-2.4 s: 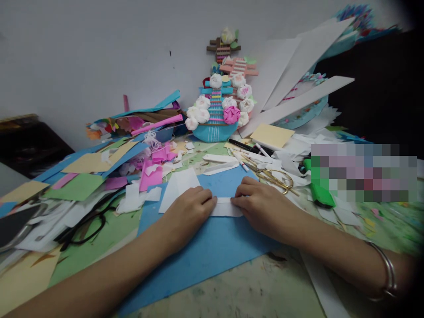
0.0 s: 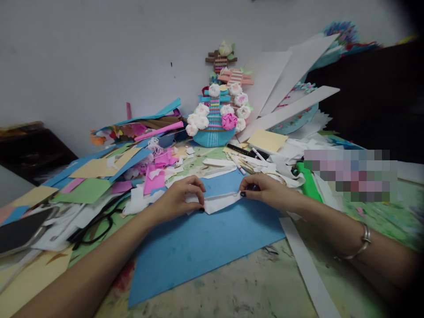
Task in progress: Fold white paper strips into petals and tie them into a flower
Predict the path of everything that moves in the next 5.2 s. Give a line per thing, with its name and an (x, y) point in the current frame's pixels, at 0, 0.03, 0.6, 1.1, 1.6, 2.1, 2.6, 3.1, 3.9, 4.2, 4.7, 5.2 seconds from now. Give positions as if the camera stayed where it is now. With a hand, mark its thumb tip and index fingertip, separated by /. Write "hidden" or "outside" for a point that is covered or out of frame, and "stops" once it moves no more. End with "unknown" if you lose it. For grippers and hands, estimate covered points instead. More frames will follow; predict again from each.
left hand: (205, 204)/(205, 206) (205, 204)/(205, 206) (205, 203)/(210, 202) (209, 213)/(215, 210) (209, 205)/(215, 205) (205, 202)/(212, 203) (205, 204)/(213, 206) (204, 207)/(208, 208) (204, 206)/(206, 208) (205, 205)/(206, 208) (205, 206)/(206, 208) (209, 204)/(215, 199)
right hand: (243, 194)/(241, 196) (244, 194)/(241, 196) (243, 198)/(238, 200) (240, 200)/(235, 203) (238, 193)/(237, 193) (245, 197)/(238, 185) (243, 197)/(237, 200) (244, 201)/(238, 204) (243, 200)/(240, 202) (242, 201)/(239, 201) (241, 201)/(240, 201) (240, 199)/(231, 196)

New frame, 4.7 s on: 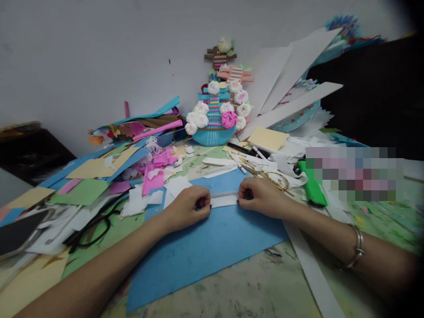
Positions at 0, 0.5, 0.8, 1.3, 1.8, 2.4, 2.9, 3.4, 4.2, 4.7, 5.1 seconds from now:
folded white paper strip: (224, 200) (224, 202) (224, 201) (222, 199) (223, 200) (222, 188) (222, 189) (221, 187) (223, 189) stops
left hand: (205, 206)/(206, 208) (209, 205)/(215, 199) (209, 203)/(216, 202) (210, 204)/(209, 197) (204, 206)/(209, 205) (209, 195)/(214, 180) (209, 195)/(212, 189) (211, 189)/(212, 185) (212, 190)/(212, 188) (207, 195)/(212, 189) (216, 196)/(217, 186)
right hand: (242, 201)/(241, 201) (241, 199)/(232, 196) (241, 200)/(233, 198) (242, 200)/(235, 193) (243, 200)/(238, 197) (240, 191)/(229, 176) (240, 191)/(231, 186) (238, 189)/(231, 186) (236, 186)/(235, 185) (245, 186)/(239, 184) (235, 185)/(234, 180)

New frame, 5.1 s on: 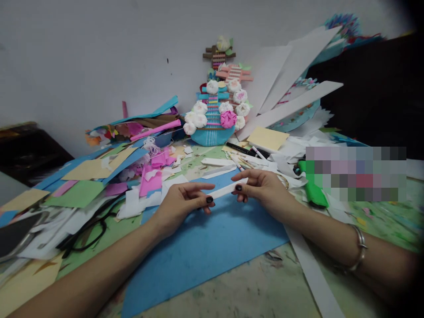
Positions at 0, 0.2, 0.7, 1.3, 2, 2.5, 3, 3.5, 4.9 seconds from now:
folded white paper strip: (224, 191) (225, 193) (227, 193) (228, 200) (228, 196) (224, 207) (225, 204) (224, 205) (222, 186)
left hand: (214, 198)/(216, 187) (216, 202)/(217, 201) (222, 203)/(217, 208) (225, 213)/(229, 225) (225, 212)/(222, 226) (230, 213)/(225, 215) (229, 213)/(221, 222) (231, 214)/(224, 221) (210, 189)/(211, 190)
right hand: (234, 187)/(233, 181) (235, 185)/(237, 187) (235, 179)/(238, 186) (237, 177)/(240, 188) (234, 188)/(234, 185) (226, 197)/(234, 200) (228, 194)/(234, 204) (227, 195)/(230, 203) (238, 182)/(237, 178)

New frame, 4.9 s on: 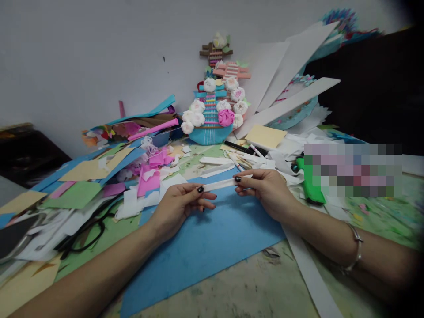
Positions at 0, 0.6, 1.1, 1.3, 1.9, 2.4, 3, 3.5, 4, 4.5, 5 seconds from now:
folded white paper strip: (219, 185) (217, 188) (212, 199) (213, 205) (220, 217) (223, 223) (225, 221) (230, 226) (231, 225) stops
left hand: (208, 188)/(209, 189) (211, 191)/(210, 184) (207, 191)/(206, 191) (212, 196)/(207, 202) (216, 200)/(218, 202) (217, 208)/(218, 208) (217, 202)/(216, 201) (217, 204)/(221, 205) (216, 204)/(223, 204) (215, 201)/(221, 201) (216, 201)/(219, 200)
right hand: (235, 180)/(234, 177) (230, 187)/(229, 183) (222, 205)/(220, 210) (219, 200)/(221, 215) (218, 222)/(216, 229) (218, 208)/(220, 221) (216, 219)/(218, 206) (224, 202)/(216, 200) (224, 203)/(214, 193) (223, 206)/(214, 194) (223, 207)/(214, 194)

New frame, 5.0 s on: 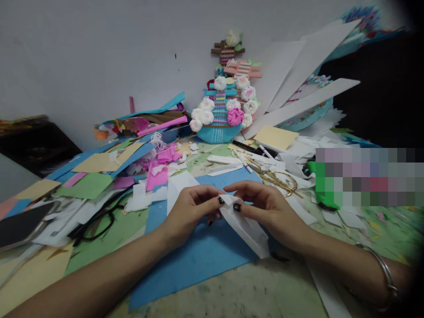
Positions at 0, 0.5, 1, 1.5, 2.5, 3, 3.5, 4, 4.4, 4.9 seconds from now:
folded white paper strip: (244, 226) (243, 237) (243, 228) (242, 228) (243, 234) (244, 238) (241, 231) (241, 232) (240, 235) (242, 238)
left hand: (228, 199)/(230, 198) (229, 200)/(226, 209) (225, 198)/(229, 199) (224, 196)/(227, 198) (228, 197)/(228, 202) (229, 204)/(228, 208) (228, 199)/(227, 202) (231, 203)/(230, 200) (232, 204)/(223, 201) (230, 203)/(227, 203)
right hand: (234, 205)/(225, 192) (232, 206)/(223, 195) (239, 200)/(227, 197) (239, 202)/(226, 199) (233, 204)/(226, 190) (232, 208)/(226, 193) (239, 189)/(232, 193) (232, 199)/(233, 201) (228, 205)/(231, 204) (227, 207)/(232, 207)

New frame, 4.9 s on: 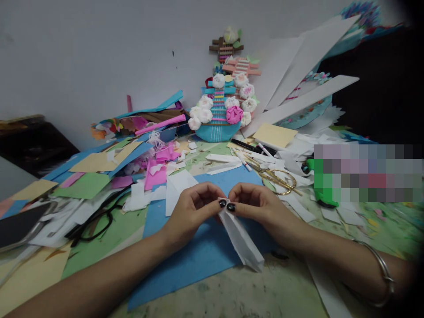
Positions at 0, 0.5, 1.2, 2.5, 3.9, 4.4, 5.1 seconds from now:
folded white paper strip: (241, 237) (229, 210) (224, 182) (225, 187) (225, 185) stops
left hand: (229, 201)/(226, 202) (215, 185)/(213, 177) (208, 181)/(207, 176) (213, 185)/(212, 177) (218, 188)/(214, 174) (216, 187)/(217, 179) (216, 185)/(216, 178)
right hand: (226, 205)/(231, 206) (236, 195)/(228, 191) (246, 185)/(239, 177) (242, 185)/(240, 180) (242, 185)/(240, 182) (247, 183)/(244, 177) (242, 184)/(241, 178)

